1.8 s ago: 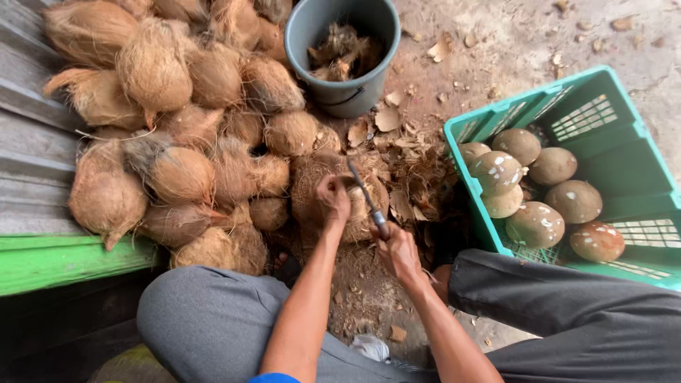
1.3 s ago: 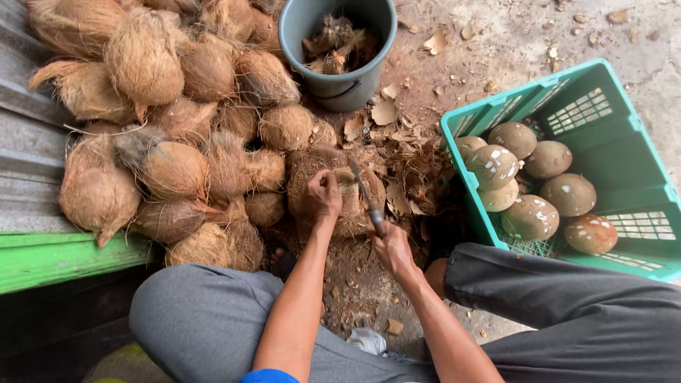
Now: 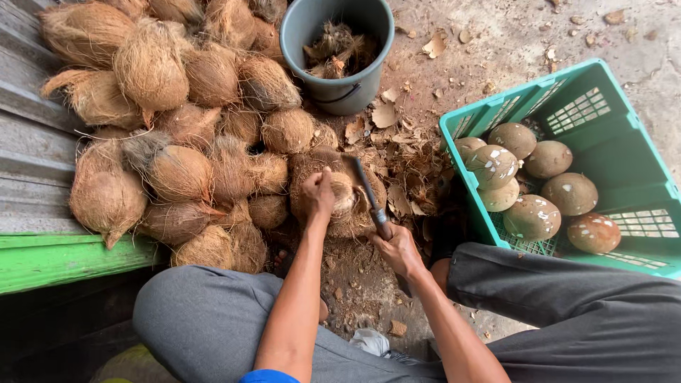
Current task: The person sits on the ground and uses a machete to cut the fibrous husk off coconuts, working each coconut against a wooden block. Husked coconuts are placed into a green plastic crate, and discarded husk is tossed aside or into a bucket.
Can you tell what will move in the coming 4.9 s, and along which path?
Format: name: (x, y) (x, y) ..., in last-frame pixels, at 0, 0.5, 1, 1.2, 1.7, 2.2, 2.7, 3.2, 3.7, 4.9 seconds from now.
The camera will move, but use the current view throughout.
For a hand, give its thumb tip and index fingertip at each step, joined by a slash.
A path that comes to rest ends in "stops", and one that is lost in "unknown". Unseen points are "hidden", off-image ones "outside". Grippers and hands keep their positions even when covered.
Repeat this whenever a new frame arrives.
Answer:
machete: (376, 209) (387, 204) (376, 207) (389, 201) (385, 201) (382, 204) (369, 213) (389, 213) (377, 220) (385, 206)
left hand: (324, 167)/(327, 185) (329, 163)/(333, 172) (330, 173)/(332, 184) (332, 174)/(335, 184) (331, 175)/(336, 185) (331, 168)/(330, 183) (332, 165)/(330, 182) (332, 175)/(334, 181) (322, 171)/(320, 171) (329, 170)/(328, 182)
right hand: (370, 233)/(385, 244) (378, 230)/(374, 231) (377, 238)/(373, 239) (380, 228)/(390, 243) (375, 228)/(383, 239) (377, 230)/(383, 240) (377, 237)/(374, 238) (386, 242)/(390, 244) (373, 245)/(376, 251) (377, 227)/(387, 243)

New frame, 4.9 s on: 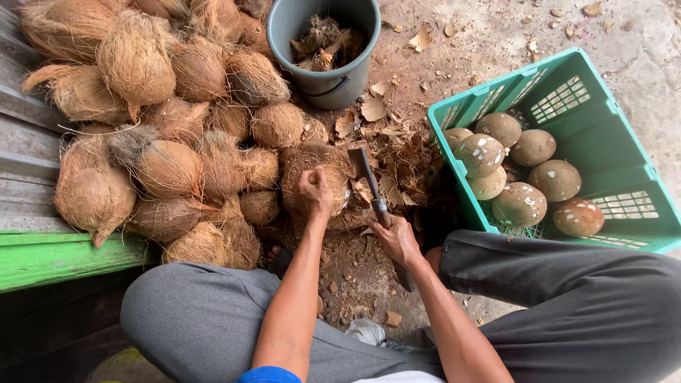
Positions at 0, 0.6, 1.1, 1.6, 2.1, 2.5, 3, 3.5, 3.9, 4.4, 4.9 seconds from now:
machete: (377, 198) (374, 200) (363, 207) (362, 196) (365, 196) (361, 197) (353, 200) (361, 204) (370, 192) (391, 192) (360, 203)
left hand: (320, 165)/(319, 177) (320, 163)/(320, 175) (312, 158)/(312, 180) (309, 162)/(314, 179) (309, 165)/(314, 183) (310, 164)/(316, 180) (313, 167)/(319, 179) (309, 169)/(307, 163) (301, 164)/(308, 186) (312, 166)/(320, 179) (311, 167)/(321, 178)
right hand: (370, 219)/(380, 235) (370, 225)/(383, 235) (354, 225)/(364, 236) (352, 220)/(365, 236) (353, 217)/(364, 234) (355, 221)/(357, 232) (353, 218)/(363, 233) (351, 226)/(365, 234) (362, 219)/(363, 227) (367, 210)/(374, 226) (358, 229)/(359, 231)

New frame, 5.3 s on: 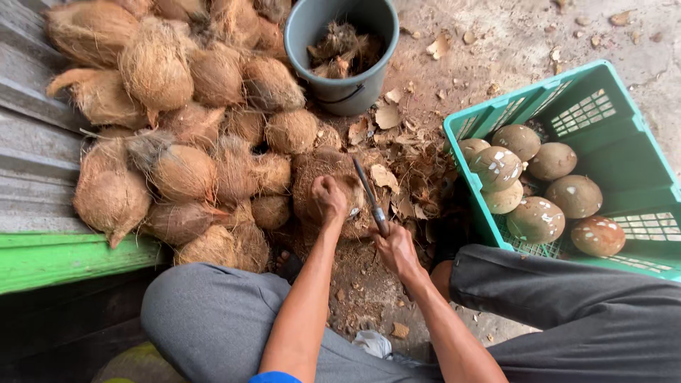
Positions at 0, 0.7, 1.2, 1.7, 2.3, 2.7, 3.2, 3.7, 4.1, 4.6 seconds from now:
machete: (375, 206) (387, 199) (380, 211) (374, 214) (372, 210) (372, 207) (375, 209) (380, 209) (385, 209) (374, 202)
right hand: (374, 227)/(372, 236) (374, 225)/(376, 237) (370, 226)/(372, 242) (365, 234)/(377, 249) (364, 230)/(377, 246) (366, 229)/(379, 243) (371, 230)/(380, 238) (371, 230)/(369, 238) (372, 226)/(373, 237) (363, 230)/(374, 244)

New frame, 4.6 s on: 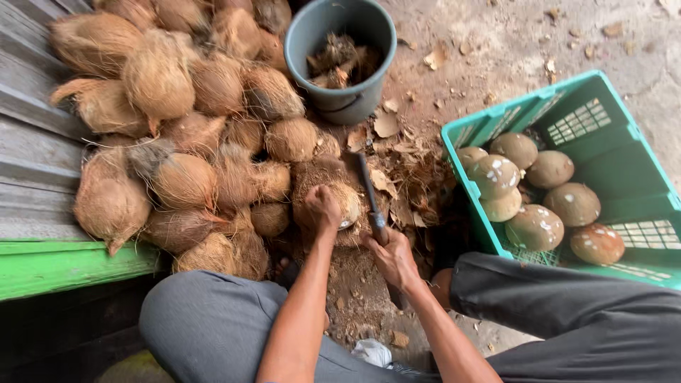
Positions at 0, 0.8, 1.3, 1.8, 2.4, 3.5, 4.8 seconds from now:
machete: (373, 210) (382, 210) (377, 217) (379, 210) (377, 209) (379, 221) (390, 205)
right hand: (362, 237)/(373, 252) (370, 237)/(365, 235) (365, 235)/(373, 250) (370, 234)/(372, 245) (368, 233)/(377, 246) (374, 245)/(386, 254) (373, 231)/(378, 246)

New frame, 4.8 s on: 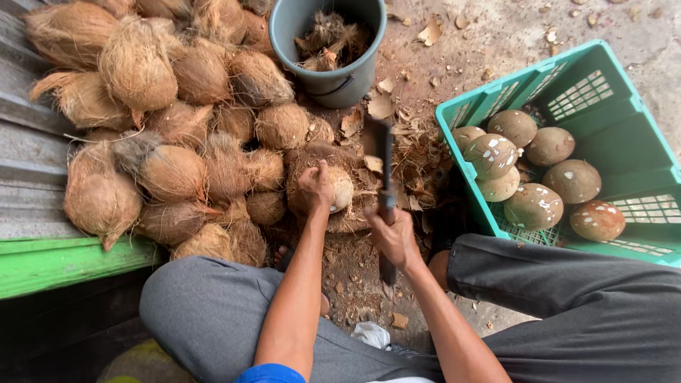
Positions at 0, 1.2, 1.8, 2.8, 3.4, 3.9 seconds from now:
machete: (386, 189) (368, 205) (371, 199) (358, 206) (370, 202) (367, 202)
left hand: (321, 157)/(325, 173) (323, 175)/(312, 174) (327, 164)/(313, 161) (311, 173)/(318, 177) (325, 164)/(323, 168) (321, 168)/(320, 173)
right hand: (370, 216)/(375, 231) (361, 231)/(370, 245) (362, 222)/(368, 235) (359, 229)/(357, 233) (362, 226)/(363, 231) (359, 218)/(373, 236)

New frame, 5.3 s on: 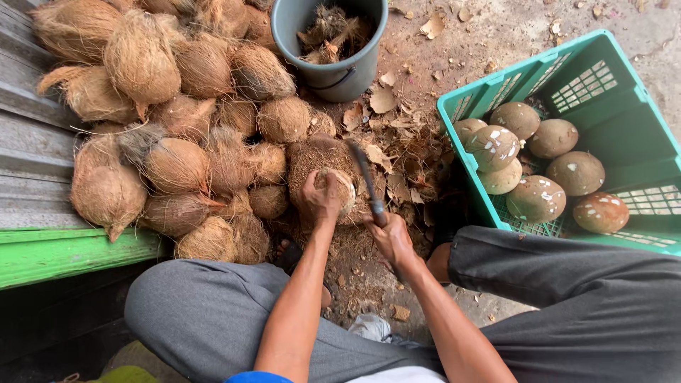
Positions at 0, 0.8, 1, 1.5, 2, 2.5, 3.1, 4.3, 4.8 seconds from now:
machete: (373, 199) (375, 207) (365, 205) (374, 193) (375, 187) (381, 181) (370, 196) (375, 191) (378, 192)
partly shelled coconut: (332, 191) (324, 194) (317, 193) (322, 193) (326, 192) (319, 193) (327, 187) (340, 185) (341, 185)
left hand: (333, 164)/(321, 166) (315, 173)/(315, 171) (308, 170)/(303, 173) (325, 175)/(311, 173) (317, 165)/(317, 181) (307, 165)/(312, 182) (304, 163)/(315, 183) (322, 163)/(330, 171) (323, 166)/(331, 174)
right hand: (367, 215)/(377, 232) (364, 234)/(377, 237) (356, 232)/(374, 238) (366, 221)/(373, 222) (365, 212)/(376, 219) (374, 205)/(383, 215) (365, 221)/(371, 229) (374, 220)/(370, 219) (369, 214)/(380, 224)

